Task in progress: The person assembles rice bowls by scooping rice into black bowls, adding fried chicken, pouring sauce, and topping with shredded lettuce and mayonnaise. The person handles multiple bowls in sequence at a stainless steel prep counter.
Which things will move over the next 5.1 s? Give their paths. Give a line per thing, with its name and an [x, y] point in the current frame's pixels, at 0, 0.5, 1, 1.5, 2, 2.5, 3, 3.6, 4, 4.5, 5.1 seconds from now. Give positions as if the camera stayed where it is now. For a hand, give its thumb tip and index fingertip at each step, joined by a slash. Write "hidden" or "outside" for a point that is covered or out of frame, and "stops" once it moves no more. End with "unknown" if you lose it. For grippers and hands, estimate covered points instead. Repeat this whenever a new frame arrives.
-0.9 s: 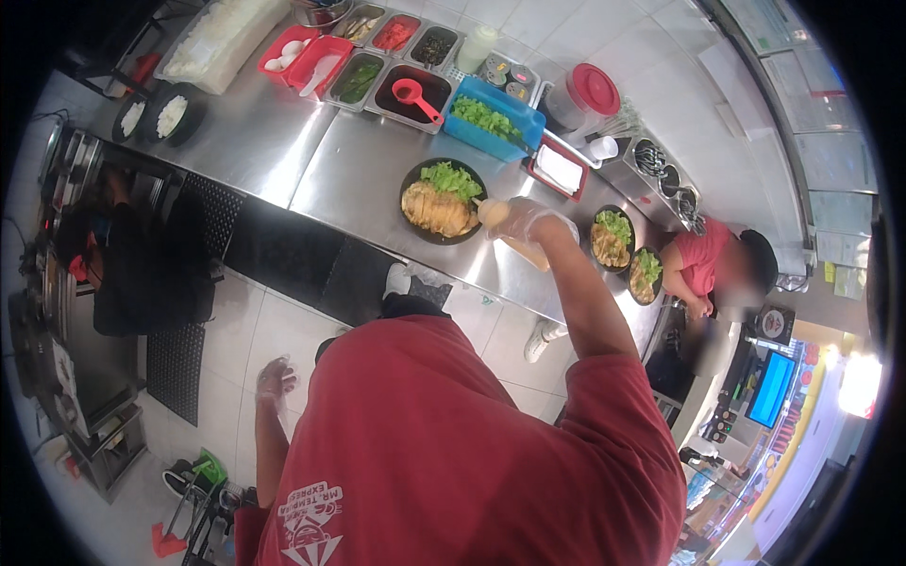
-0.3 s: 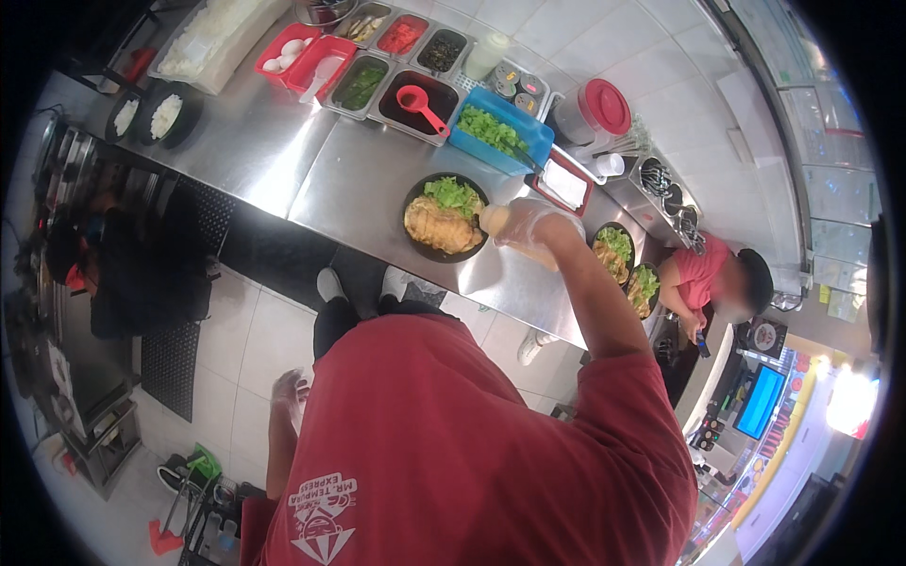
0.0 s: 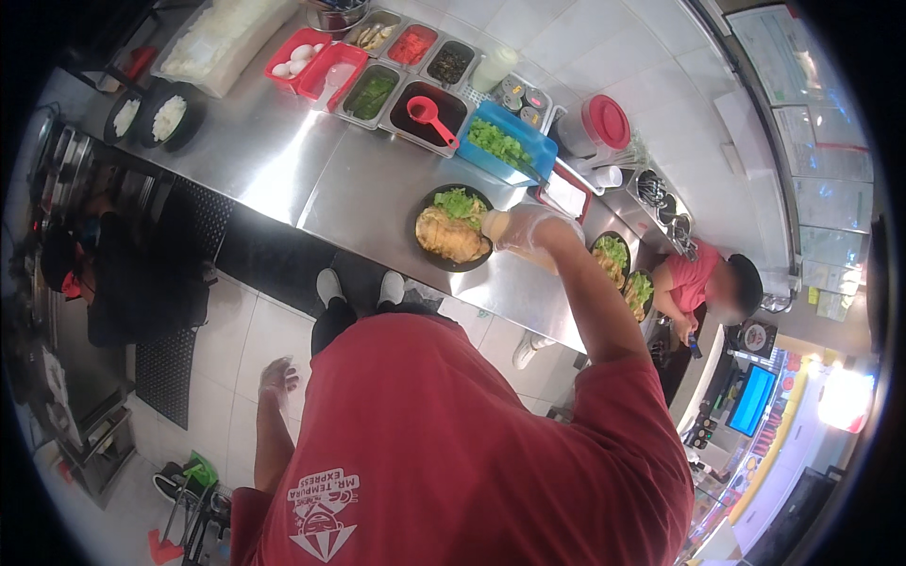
squeeze bottle of creamy orange sauce: [518, 238] [501, 227] [489, 227] [480, 264] [495, 279] [506, 293] [558, 158] [495, 74] [489, 81] stops
left hand: [287, 358]/[289, 356] [277, 354]/[279, 355] [263, 344]/[267, 345] [248, 325]/[251, 326] [242, 313]/[244, 315] [239, 300]/[241, 303] [256, 298]/[259, 300] [280, 363]/[281, 359] [274, 319]/[273, 318] [279, 328]/[280, 327] [290, 368]/[291, 367]
right hand: [504, 247]/[515, 232] [489, 239]/[501, 222] [470, 241]/[484, 225] [462, 274]/[474, 263] [477, 287]/[495, 276] [488, 296]/[505, 289] [542, 166]/[570, 144] [480, 75]/[502, 62] [514, 93]/[531, 84] [573, 159]/[578, 153] [536, 106]/[540, 94]

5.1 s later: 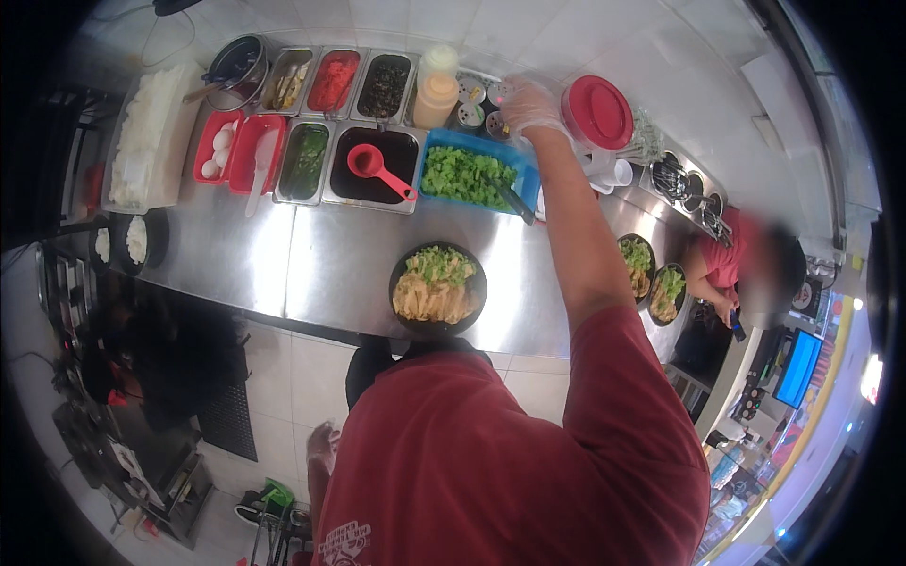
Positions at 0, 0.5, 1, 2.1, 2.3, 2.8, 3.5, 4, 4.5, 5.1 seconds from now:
metal seasoning shaker with pink label: [500, 95] [496, 94] [571, 126] [515, 376] [475, 337] [483, 318] [455, 282] [460, 282] [499, 287] [491, 269]
left hand: [326, 422]/[328, 418] [322, 415]/[323, 410] [327, 421]/[327, 415] [292, 424]/[293, 418] [284, 409]/[286, 402] [301, 436]/[303, 432] [295, 432]/[298, 427] [293, 427]/[296, 423] [297, 413]/[299, 410] [305, 385]/[307, 381]
right hand: [506, 104]/[508, 85] [490, 103]/[506, 97] [541, 128]/[576, 109] [488, 375]/[527, 333] [473, 345]/[491, 310] [481, 318]/[496, 285] [452, 285]/[477, 249] [460, 280]/[484, 242] [488, 294]/[515, 259] [478, 278]/[499, 243]

